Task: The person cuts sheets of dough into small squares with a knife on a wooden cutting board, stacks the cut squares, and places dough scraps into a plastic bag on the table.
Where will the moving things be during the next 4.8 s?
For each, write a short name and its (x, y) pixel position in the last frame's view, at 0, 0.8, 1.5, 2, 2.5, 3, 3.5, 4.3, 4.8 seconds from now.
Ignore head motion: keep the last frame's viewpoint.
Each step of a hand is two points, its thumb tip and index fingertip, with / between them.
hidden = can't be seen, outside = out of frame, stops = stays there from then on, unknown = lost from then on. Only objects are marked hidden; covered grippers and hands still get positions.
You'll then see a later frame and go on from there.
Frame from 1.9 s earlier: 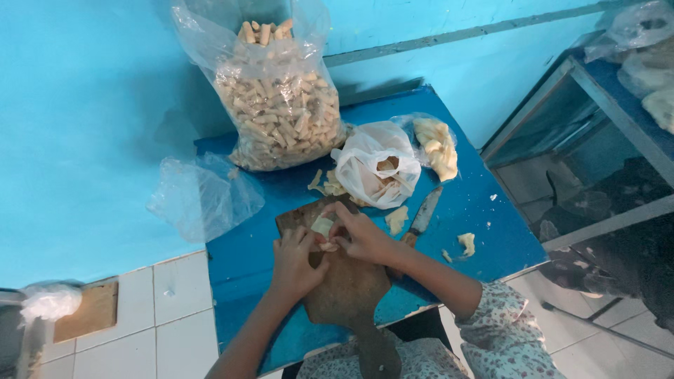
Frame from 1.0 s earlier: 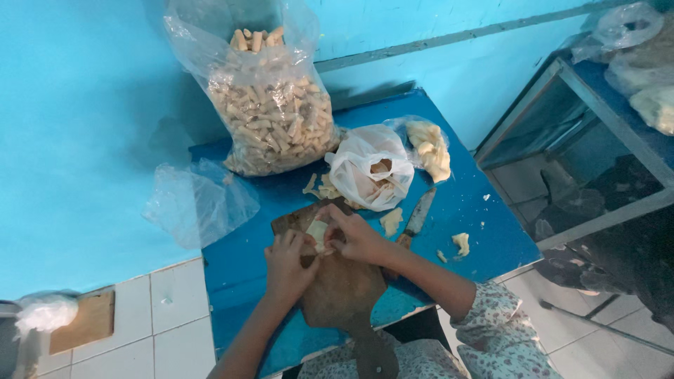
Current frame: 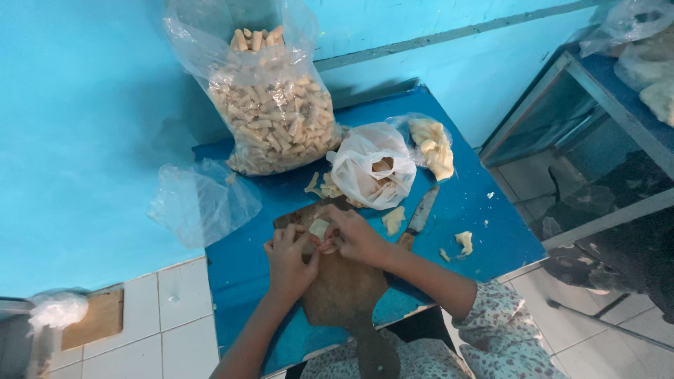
small dough wrapper: (319, 228) (317, 229) (318, 224) (317, 223) (317, 220) (314, 223) (252, 0) hidden hidden
left hand: (317, 251)/(315, 244) (316, 248)/(314, 241) (314, 244)/(309, 232) (316, 239)/(315, 228) (312, 230)/(304, 215) (316, 231)/(295, 210) (313, 233)/(299, 216) (318, 248)/(300, 233) (318, 248)/(297, 233)
right hand: (331, 242)/(318, 215) (331, 242)/(315, 218) (328, 242)/(314, 221) (331, 235)/(317, 218) (324, 224)/(315, 206) (321, 230)/(317, 193) (285, 8)/outside (399, 171)/(401, 159) (399, 169)/(405, 152)

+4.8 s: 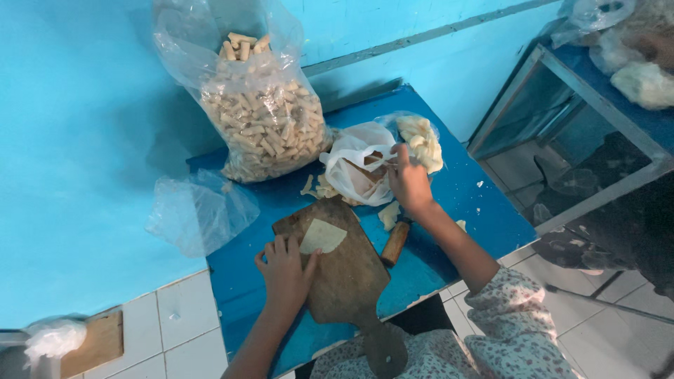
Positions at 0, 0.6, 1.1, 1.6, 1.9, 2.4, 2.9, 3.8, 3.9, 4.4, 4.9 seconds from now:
white plastic spoon: (379, 162) (396, 157) (402, 159) (409, 157) (414, 162) (341, 222) (343, 228) hidden hidden hidden hidden
left hand: (317, 251)/(296, 238) (314, 248)/(303, 241) (312, 245)/(302, 243) (309, 243)/(303, 241) (308, 244)/(301, 244) (311, 243)/(304, 234) (313, 241)/(306, 232) (321, 244)/(319, 238) (321, 245)/(320, 237) (323, 244)/(317, 233) (322, 250)/(319, 243)
right hand: (390, 167)/(395, 150) (389, 159)/(404, 145) (402, 164)/(413, 149) (406, 162)/(419, 148) (412, 164)/(426, 149) (360, 213)/(367, 197) (367, 237)/(356, 227) (349, 235)/(345, 213) (346, 235)/(339, 214) (328, 241)/(326, 217) (336, 248)/(325, 227)

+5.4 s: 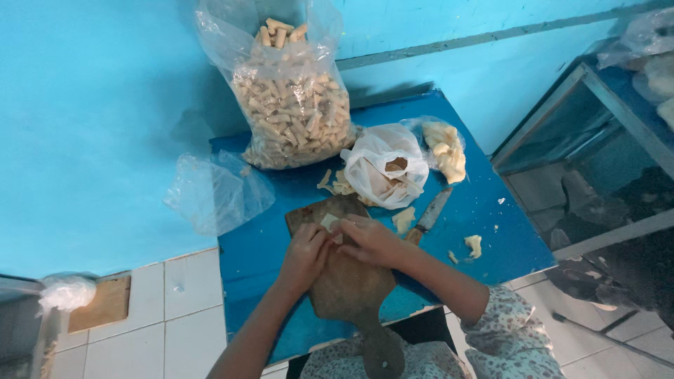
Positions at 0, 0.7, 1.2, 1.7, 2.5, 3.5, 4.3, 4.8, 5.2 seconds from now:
small dough wrapper: (330, 223) (330, 220) (330, 218) (329, 217) (330, 216) (330, 215) (327, 212) stops
left hand: (330, 244)/(329, 238) (324, 235)/(325, 230) (326, 235)/(327, 231) (326, 231)/(325, 229) (327, 231)/(325, 226) (325, 229)/(324, 222) (324, 223)/(326, 210) (323, 218)/(323, 211) (320, 215)/(320, 203)
right hand: (343, 249)/(336, 230) (352, 245)/(332, 221) (336, 232)/(330, 208) (343, 226)/(333, 205) (339, 227)/(331, 202) (341, 223)/(326, 207) (340, 220)/(326, 207) (340, 218)/(325, 203) (341, 216)/(323, 197)

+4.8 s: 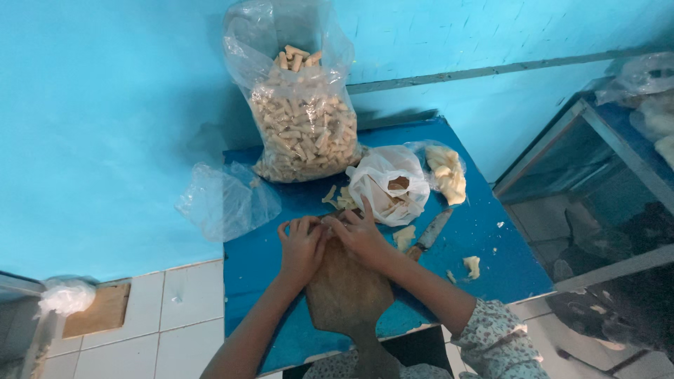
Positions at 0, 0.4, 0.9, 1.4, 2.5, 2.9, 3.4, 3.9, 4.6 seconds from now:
white plastic bag: (389, 185) (389, 185) (389, 185) (389, 185) (389, 185) (389, 185) (389, 185) (389, 185) (398, 173)
flat dough piece: hidden hidden hidden hidden hidden hidden (342, 246) (334, 254) (335, 258)
left hand: (325, 234)/(326, 227) (323, 231)/(324, 219) (316, 224)/(310, 207) (317, 232)/(314, 213) (323, 238)/(314, 219) (330, 247)/(324, 227) (333, 256)/(332, 242) (326, 250)/(325, 244) (330, 266)/(336, 236)
right hand: (342, 236)/(328, 220) (344, 233)/(327, 214) (340, 233)/(323, 207) (335, 231)/(320, 210) (366, 143)/(366, 120) (403, 240)/(396, 216) (351, 241)/(351, 218) (349, 255)/(349, 225) (388, 202)/(381, 183)

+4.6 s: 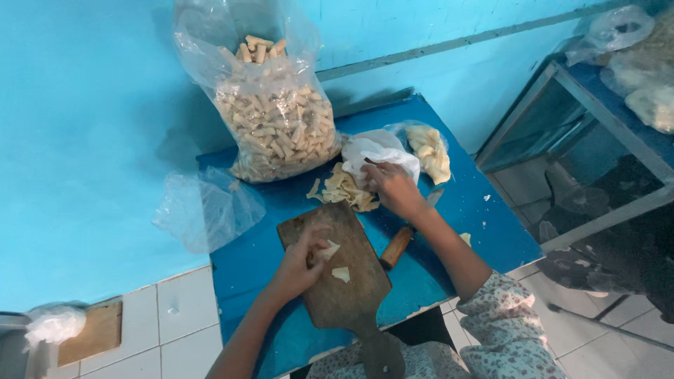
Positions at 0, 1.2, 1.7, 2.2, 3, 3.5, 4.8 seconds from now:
white plastic bag: (380, 158) (393, 165) (391, 168) (381, 168) stops
large torn dough sheet: hidden (350, 157) (353, 164) (343, 180) (321, 230) (316, 241) (314, 236)
left hand: (324, 259)/(326, 228) (323, 259)/(322, 231) (321, 250)/(314, 235) (319, 247)/(312, 231) (318, 245)/(317, 224) (304, 245)/(304, 235) (298, 241)/(290, 236)
right hand: (374, 187)/(364, 168) (350, 162)/(353, 141) (356, 174)/(362, 146) (357, 195)/(348, 170) (332, 218)/(323, 187) (334, 235)/(317, 205) (324, 237)/(312, 198)

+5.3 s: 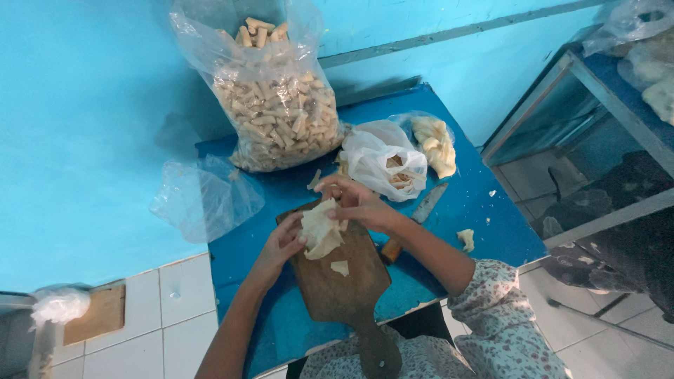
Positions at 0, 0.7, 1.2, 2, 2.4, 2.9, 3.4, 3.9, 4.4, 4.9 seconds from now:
large torn dough sheet: (320, 228) (320, 218) (314, 226) (309, 226) (313, 214) (322, 237) (321, 230) (309, 251) (322, 226) (336, 201)
left hand: (305, 236)/(303, 213) (313, 245)/(315, 225) (294, 227)/(295, 224) (289, 226)/(292, 221) (299, 231)/(293, 224) (304, 237)/(295, 214) (292, 226)/(290, 220) (302, 238)/(296, 227) (314, 245)/(305, 231) (283, 275)/(290, 253)
right hand: (329, 217)/(317, 190) (336, 208)/(324, 185) (325, 235)/(308, 190) (327, 224)/(310, 194) (331, 217)/(317, 183) (321, 227)/(313, 196) (323, 215)/(317, 187) (322, 233)/(307, 196) (331, 212)/(320, 188) (347, 184)/(344, 162)

